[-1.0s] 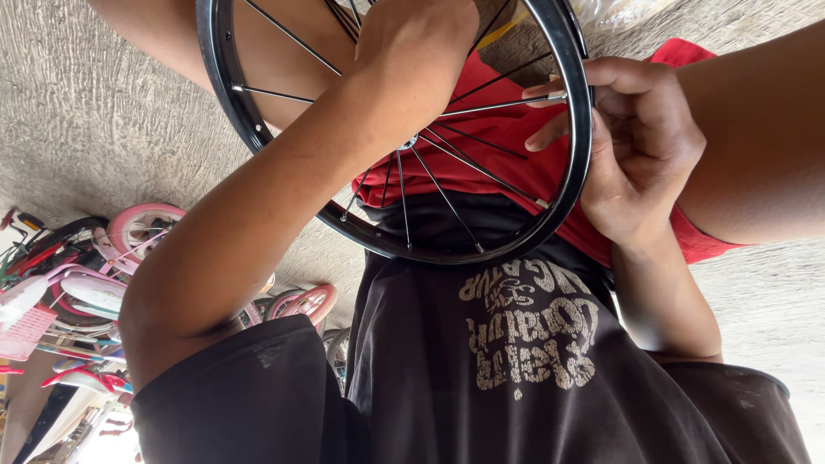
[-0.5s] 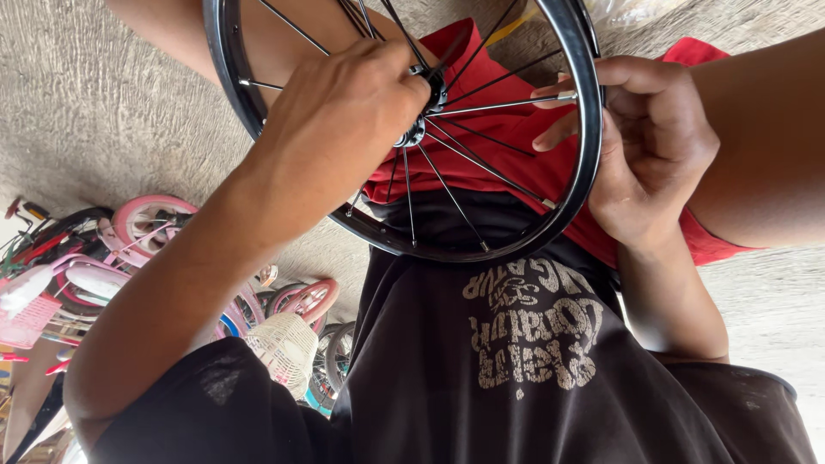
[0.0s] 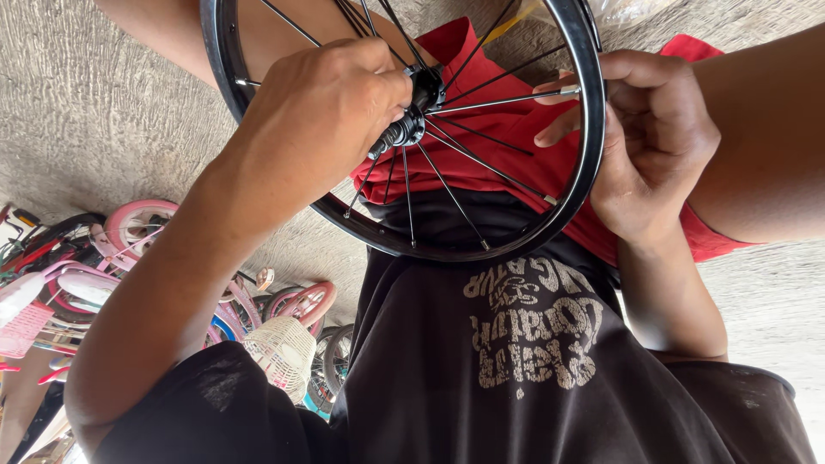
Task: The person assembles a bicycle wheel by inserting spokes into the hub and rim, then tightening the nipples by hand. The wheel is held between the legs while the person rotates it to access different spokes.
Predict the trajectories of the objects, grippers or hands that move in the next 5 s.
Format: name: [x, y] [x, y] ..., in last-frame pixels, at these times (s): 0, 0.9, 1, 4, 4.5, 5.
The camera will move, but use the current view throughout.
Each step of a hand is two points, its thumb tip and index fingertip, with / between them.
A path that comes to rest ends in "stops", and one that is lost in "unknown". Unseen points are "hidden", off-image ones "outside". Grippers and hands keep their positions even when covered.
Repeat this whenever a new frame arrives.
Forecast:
small black spoked bicycle wheel: [405, 108] [406, 110] [405, 109] [467, 145] stops
left hand: [398, 103]/[396, 101] [396, 81]/[402, 76] [395, 89]/[398, 88] [474, 216]/[464, 192] [457, 223]/[456, 199] [450, 222]/[452, 195]

